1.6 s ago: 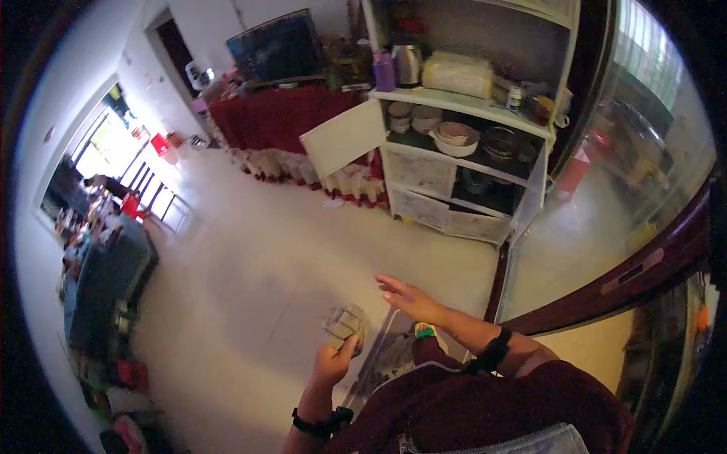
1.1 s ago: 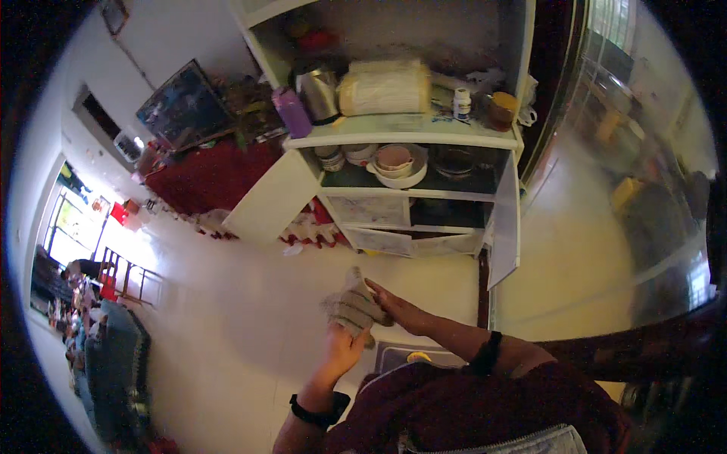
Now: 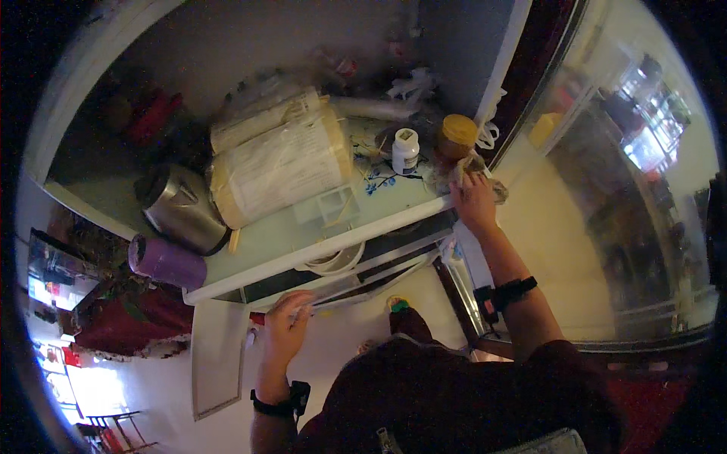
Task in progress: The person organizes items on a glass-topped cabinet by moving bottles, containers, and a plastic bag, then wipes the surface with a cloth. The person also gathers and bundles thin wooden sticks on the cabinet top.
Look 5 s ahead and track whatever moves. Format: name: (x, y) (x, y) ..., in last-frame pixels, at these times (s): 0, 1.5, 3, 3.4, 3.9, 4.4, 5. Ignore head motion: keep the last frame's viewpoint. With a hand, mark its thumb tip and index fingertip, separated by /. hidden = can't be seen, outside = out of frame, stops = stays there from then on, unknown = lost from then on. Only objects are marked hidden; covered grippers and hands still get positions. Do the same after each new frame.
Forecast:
checked beige cloth: (468, 177) (375, 204) (386, 201) stops
small white pill bottle: (406, 151) (241, 116) (223, 132) (228, 134) (230, 130) (250, 96) (251, 104)
jar with yellow lid: (456, 138) (456, 138) (342, 48) (251, 64) stops
left hand: (308, 307)/(309, 298) (252, 119)/(226, 93) (245, 143)/(203, 128) (248, 145)/(210, 132) (250, 144)/(215, 127) (263, 106)/(237, 97) (256, 141)/(226, 119)
right hand: (450, 184)/(458, 174) (392, 226)/(391, 196) (332, 66)/(339, 34) (250, 82)/(251, 70) (345, 93)/(335, 78) (434, 192)/(431, 177) (416, 152)/(425, 125)

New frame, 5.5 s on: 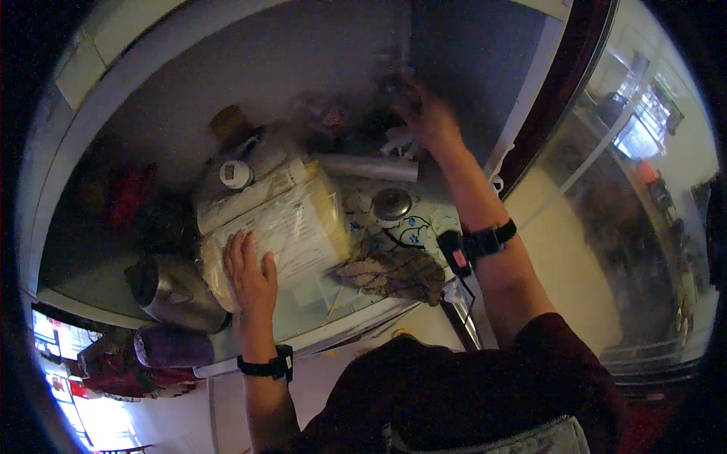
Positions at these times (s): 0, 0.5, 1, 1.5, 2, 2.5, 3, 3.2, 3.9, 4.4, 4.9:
checked beige cloth: (393, 275) (393, 275) (393, 275) (393, 275) (393, 275) (393, 275) (369, 268) (397, 251) (385, 254) (416, 235) (430, 172)
small clear glass jar: (400, 94) (423, 80) (376, 75) (255, 149) (266, 151) stops
round metal lid: (391, 204) (391, 204) (391, 204) (390, 205) (390, 205) (295, 192) (275, 200) stops
left hand: (267, 255)/(249, 234) (268, 259)/(251, 237) (270, 259)/(253, 236) (273, 258)/(255, 235) (270, 258)/(253, 235) (272, 257)/(253, 235) (267, 257)/(250, 234) (267, 261)/(249, 238) (342, 316)/(330, 288) stops
right hand: (401, 115)/(404, 86) (422, 90)/(428, 62) (375, 90)/(382, 62) (270, 168)/(254, 137) (393, 212)/(387, 194) (305, 191)/(299, 175) (378, 283)/(358, 259) (415, 251)/(401, 224) (395, 254)/(380, 237) (423, 237)/(414, 222) (426, 182)/(421, 171)

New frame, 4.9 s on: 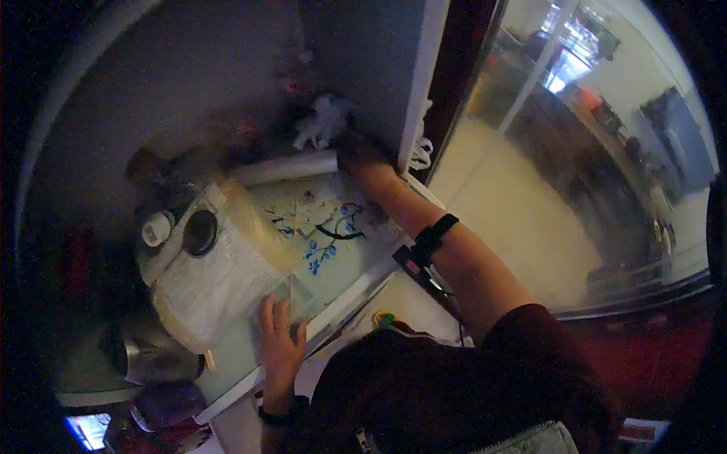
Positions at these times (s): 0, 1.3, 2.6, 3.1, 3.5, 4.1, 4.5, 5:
checked beige cloth: (354, 153) (366, 193) (357, 131) (339, 144) (345, 195) (360, 198) stops
white plastic bag: (323, 121) (323, 121) (314, 269) (291, 296) (233, 350) (225, 358) stops
clear bottle with white cap: (308, 74) (308, 74) (308, 74) (308, 74) (303, 75) (296, 76) (292, 77) (283, 78)
left hand: (304, 324)/(283, 300) (318, 234)/(310, 210) (337, 305)/(308, 252) (320, 332)/(279, 292) (272, 369)/(223, 345) (221, 398)/(196, 377) (222, 422)/(202, 410) (216, 405)/(185, 403)
right hand: (352, 164)/(345, 155) (369, 199)/(368, 177) (345, 162)/(340, 149) (341, 159)/(333, 150) (371, 185)/(360, 173) (343, 149)/(337, 132) (293, 80)/(295, 65) (290, 76)/(293, 58)

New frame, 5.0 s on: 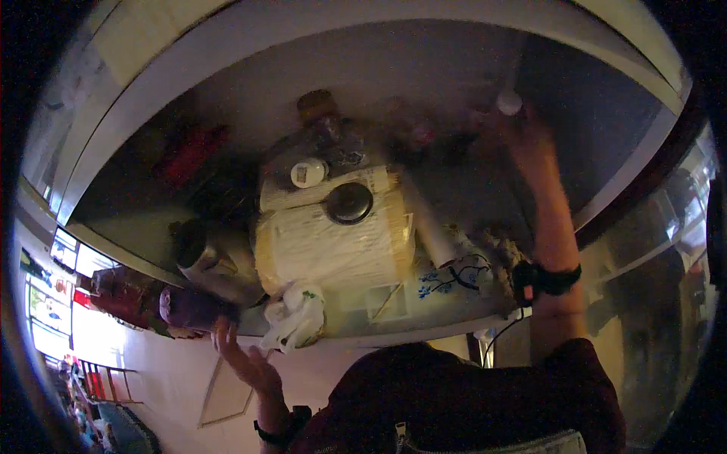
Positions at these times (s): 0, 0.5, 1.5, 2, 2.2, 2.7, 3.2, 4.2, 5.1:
checked beige cloth: (502, 255) (502, 255) (502, 255) (502, 255) (502, 255) (502, 255) (502, 255) (474, 149) (461, 246)
clear bottle with white cap: (507, 127) (274, 263) (252, 165) (258, 162) (268, 156) (276, 146) (272, 147) (250, 166) (259, 161)
plastic bottle with red label: (479, 116) (479, 116) (485, 93) (409, 80) (325, 83) (320, 143) stops
left hand: (254, 345)/(223, 323) (321, 284)/(303, 252) (292, 201)/(267, 175) (295, 202)/(271, 172) (295, 199)/(273, 171) (301, 198)/(277, 171) (295, 201)/(273, 164) (280, 207)/(253, 175) (298, 200)/(262, 171)
right hand: (498, 119)/(504, 103) (316, 234)/(312, 197) (477, 66)/(480, 50) (433, 53)/(440, 32) (351, 60)/(375, 34) (367, 145)/(375, 112) (506, 221)/(504, 200) (475, 145)/(472, 136) (471, 249)/(462, 242)

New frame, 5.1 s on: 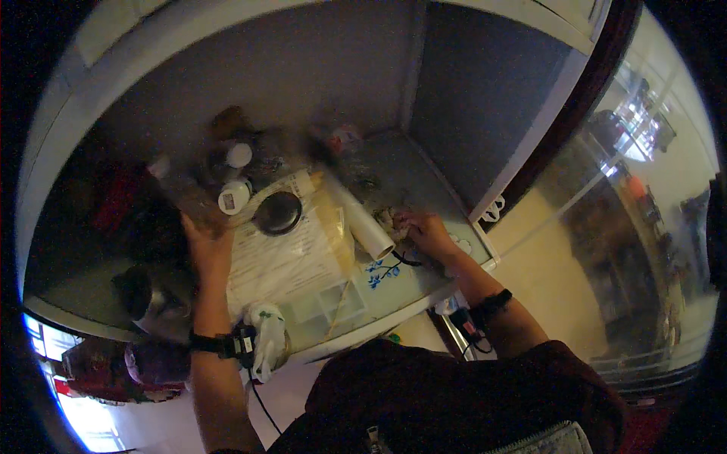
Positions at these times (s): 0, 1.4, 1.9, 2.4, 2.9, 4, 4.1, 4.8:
checked beige cloth: (398, 227) (396, 241) (463, 231) (446, 216) (425, 243) (400, 269) stops
plastic bottle with red label: (341, 138) hidden hidden hidden hidden (414, 96) (421, 94) (409, 105)
left hand: (229, 224)/(188, 204) (224, 214)/(190, 193) (214, 219)/(193, 198) (219, 216)/(185, 197) (223, 216)/(189, 197) (231, 235)/(190, 223) (230, 233)/(188, 221) (229, 228)/(186, 213)
right hand: (409, 230)/(398, 225) (402, 243)/(408, 233) (474, 230)/(475, 228) (438, 217)/(440, 213) (440, 237)/(435, 226) (382, 166)/(391, 158) (385, 161)/(394, 152) (363, 193)/(374, 180)

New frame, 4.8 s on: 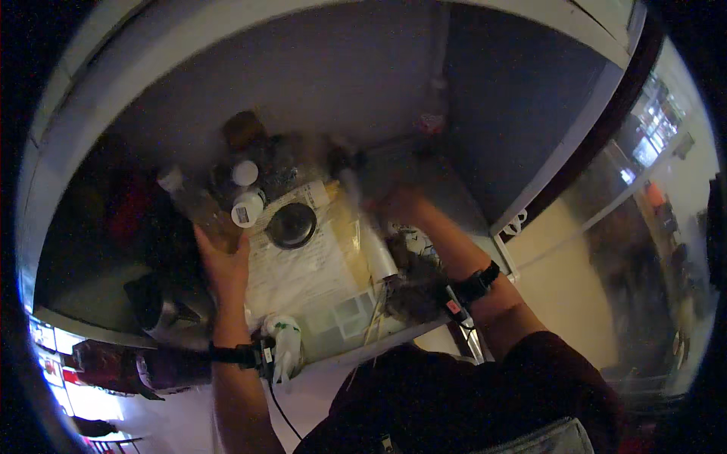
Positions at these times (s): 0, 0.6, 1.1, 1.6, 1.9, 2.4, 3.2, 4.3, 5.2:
roll of plastic film: (371, 233) (373, 237) (414, 162) (460, 127) (437, 122) (370, 167) (444, 114) stops
small dark bottle: (341, 157) (341, 157) (341, 157) (341, 157) (341, 157) (341, 157) (341, 157) (341, 157) (461, 168)
right hand: (381, 199)/(393, 184) (356, 213)/(360, 210) (396, 151)/(406, 144) (437, 134)/(455, 109) (427, 139)/(444, 116) (410, 164)/(427, 145) (418, 157)/(434, 139) (388, 165)/(402, 146) (449, 190)/(460, 173)

